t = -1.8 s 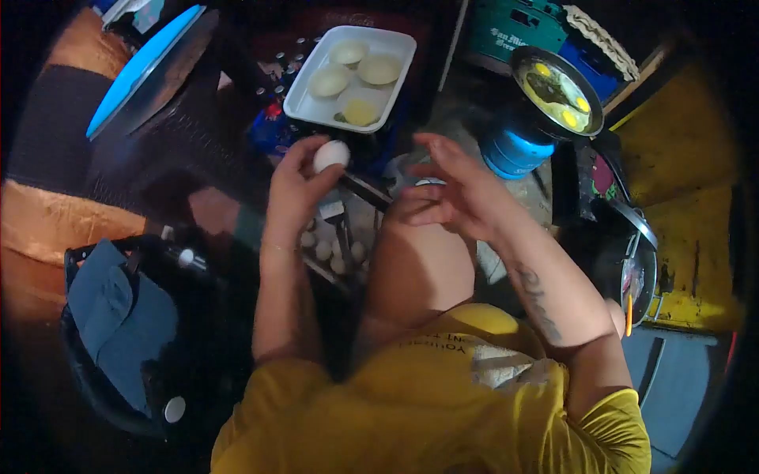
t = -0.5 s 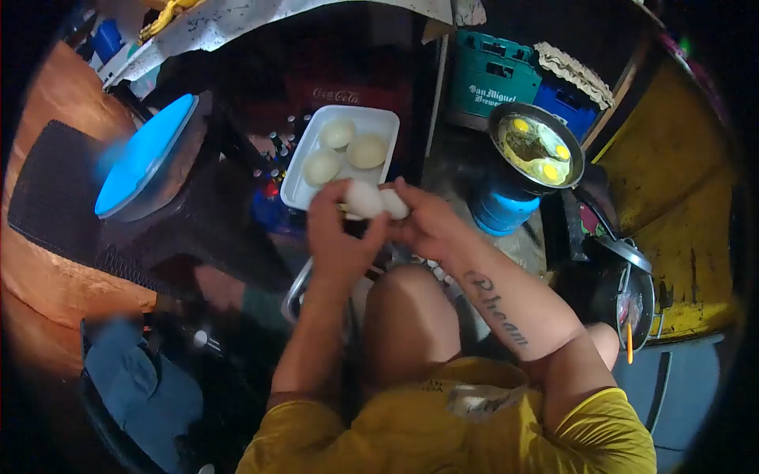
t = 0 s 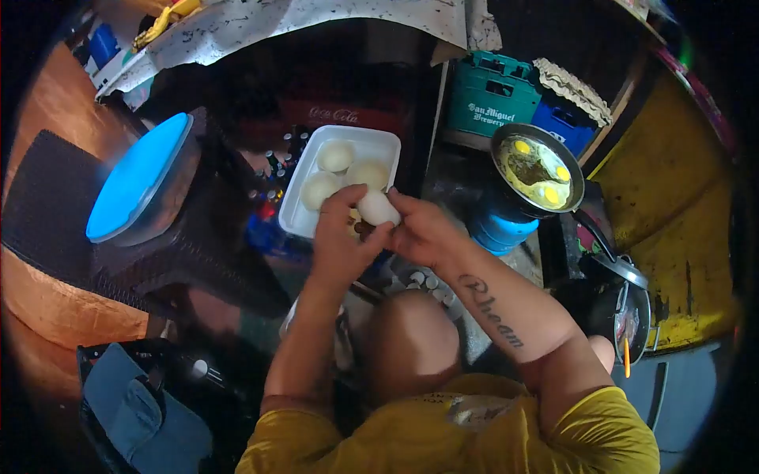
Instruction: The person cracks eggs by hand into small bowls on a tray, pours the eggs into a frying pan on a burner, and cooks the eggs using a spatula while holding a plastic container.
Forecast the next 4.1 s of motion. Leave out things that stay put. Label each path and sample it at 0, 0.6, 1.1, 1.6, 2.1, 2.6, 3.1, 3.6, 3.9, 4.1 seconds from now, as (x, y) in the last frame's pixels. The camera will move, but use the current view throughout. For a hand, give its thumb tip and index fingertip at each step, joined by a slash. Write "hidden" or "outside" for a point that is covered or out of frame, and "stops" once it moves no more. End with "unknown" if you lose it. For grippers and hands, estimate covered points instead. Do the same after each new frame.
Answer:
white egg: hidden hidden hidden hidden hidden hidden (418, 164) (453, 246) (398, 293) (383, 307)
white egg: (377, 207) (324, 163) (328, 135) (328, 144) (327, 143) (325, 131) hidden hidden hidden hidden
left hand: (371, 219)/(350, 185) (331, 171)/(328, 161) (327, 146)/(324, 133) (327, 151)/(325, 139) (329, 148)/(325, 140) (321, 143)/(313, 136) (346, 147)/(342, 147) (460, 221)/(449, 208) (321, 281)/(318, 285) (330, 339)/(325, 337)
right hand: (395, 187)/(373, 195) (333, 156)/(334, 151) (328, 147)/(325, 130) (332, 156)/(328, 137) (336, 156)/(328, 137) (335, 142)/(325, 129) (413, 176)/(421, 148) (465, 217)/(445, 219) (394, 293)/(386, 276) (368, 324)/(364, 299)

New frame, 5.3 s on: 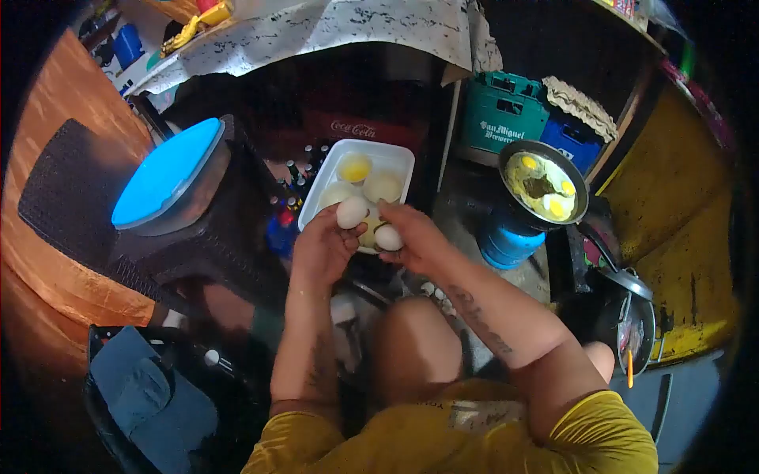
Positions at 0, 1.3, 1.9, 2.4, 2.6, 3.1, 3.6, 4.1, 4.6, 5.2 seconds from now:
white egg: (388, 237) hidden hidden hidden (443, 268) (368, 318) (363, 311) (369, 307) (378, 285) (382, 195)
white egg: (352, 212) (338, 186) hidden hidden hidden hidden hidden hidden hidden hidden
white egg: hidden hidden hidden hidden hidden hidden hidden (314, 327) (361, 282) (365, 183)
left hand: (335, 212)/(348, 197) (327, 193)/(331, 175) (318, 192)/(316, 173) (402, 242)/(400, 221) (319, 283)/(314, 275) (337, 339)/(321, 331) (335, 330)/(322, 331) (312, 326)/(313, 322) (361, 292)/(344, 277) (351, 182)/(360, 177)
right hand: (383, 207)/(374, 214) (350, 189)/(342, 178) (358, 181)/(348, 166) (459, 269)/(457, 240) (429, 264)/(430, 248) (367, 311)/(353, 308) (372, 296)/(352, 292) (379, 293)/(361, 291) (375, 264)/(361, 263) (362, 186)/(367, 173)

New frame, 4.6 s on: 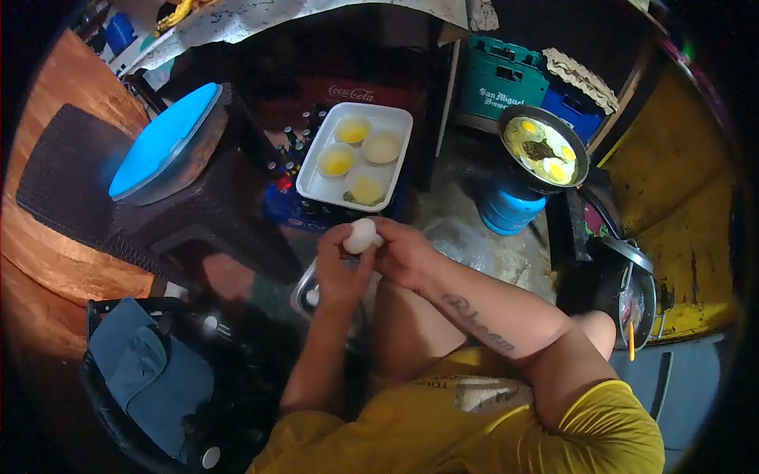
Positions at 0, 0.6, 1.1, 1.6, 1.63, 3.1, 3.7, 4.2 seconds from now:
white egg: (377, 239) (380, 151) hidden hidden hidden (389, 223) hidden hidden
white egg: (359, 235) (363, 139) (381, 129) (382, 133) (382, 133) hidden hidden hidden
left hand: (360, 246)/(342, 229) (349, 138)/(358, 135) (380, 136)/(376, 121) (376, 143)/(373, 131) (373, 142)/(372, 130) (401, 244)/(396, 212) (329, 298)/(320, 294) (484, 244)/(474, 222)
right hand: (374, 218)/(359, 218) (359, 141)/(365, 131) (378, 140)/(382, 125) (390, 139)/(387, 124) (391, 139)/(387, 124) (393, 217)/(395, 191) (444, 275)/(444, 258) (508, 207)/(517, 181)

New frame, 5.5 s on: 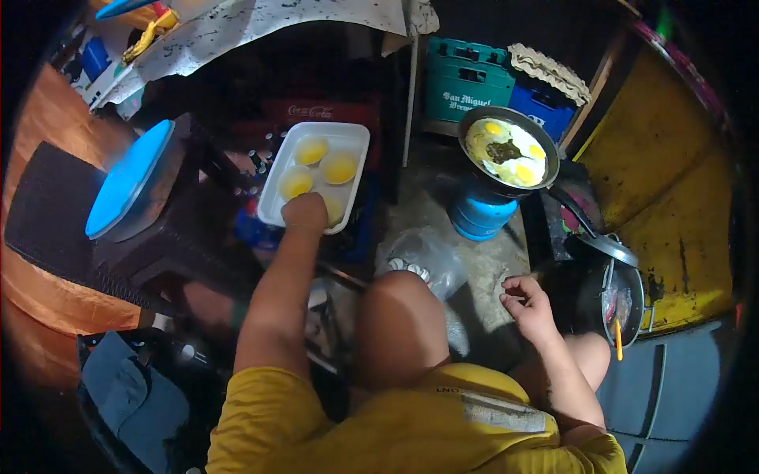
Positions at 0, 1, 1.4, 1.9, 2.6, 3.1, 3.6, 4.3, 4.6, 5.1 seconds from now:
left hand: (318, 211)/(314, 209) (328, 164)/(326, 156) (326, 209)/(322, 203) (282, 172)/(280, 170) (325, 206)/(320, 203) (304, 131)/(298, 132) (309, 138)/(296, 134) (340, 190)/(342, 164) (440, 218)/(446, 194) (489, 266)/(494, 234)
right hand: (502, 298)/(505, 288) (473, 328)/(473, 308) (469, 329)/(469, 310) (470, 329)/(470, 310) (468, 329)/(468, 311) (472, 334)/(471, 317) (480, 343)/(481, 322) (475, 347)/(473, 324) (500, 350)/(500, 327) unknown

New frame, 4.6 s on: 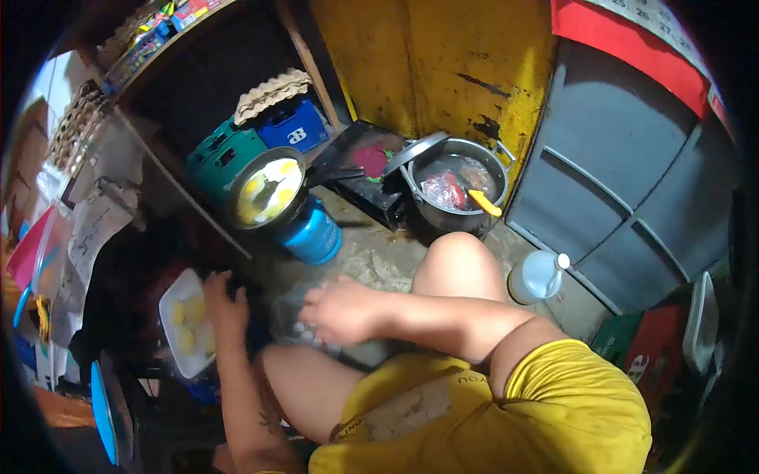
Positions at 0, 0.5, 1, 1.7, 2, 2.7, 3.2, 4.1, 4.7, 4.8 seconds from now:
pink plastic basin: (30, 249) (30, 249) (30, 249) (30, 249) (35, 237) hidden (56, 163) (339, 84) (352, 144) (358, 145)
left hand: (238, 291)/(226, 275) (274, 293)/(257, 272) (228, 307)/(210, 295) unknown
right hand: (326, 336)/(312, 321) (275, 471)/outside (268, 381)/(245, 377) (346, 307)/(343, 299) (352, 301)/(350, 292) (348, 300)/(348, 295) (270, 304)/(251, 264) (363, 98)/(358, 89) (367, 143)/(362, 141) (372, 149)/(370, 150)

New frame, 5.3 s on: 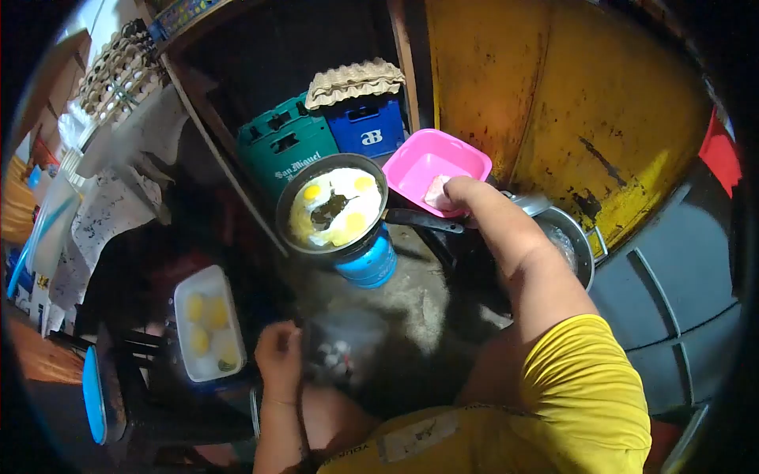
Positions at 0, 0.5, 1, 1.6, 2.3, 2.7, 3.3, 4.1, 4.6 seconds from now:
pink plastic basin: (436, 172) (437, 171) (449, 162) (438, 167) (447, 168) stops
clear plastic container with loose blue lid: (50, 223) (50, 223) (50, 223) (50, 223) (46, 233) (34, 299) (169, 420) (254, 427) (254, 422)
left hand: (295, 332)/(290, 328) (314, 328)/(311, 326) (318, 330)/(313, 325) (264, 328)/(250, 321) (45, 247)/(30, 248) (43, 332)/(30, 333) outside outside (225, 471)/(178, 454)
right hand: (443, 202)/(439, 195) (426, 205)/(428, 194) (437, 200)/(438, 197) (433, 183)/(425, 166) (317, 359)/(304, 339) (113, 355)/(122, 332) (213, 386)/(195, 362) (308, 348)/(304, 327) (341, 369)/(349, 359)

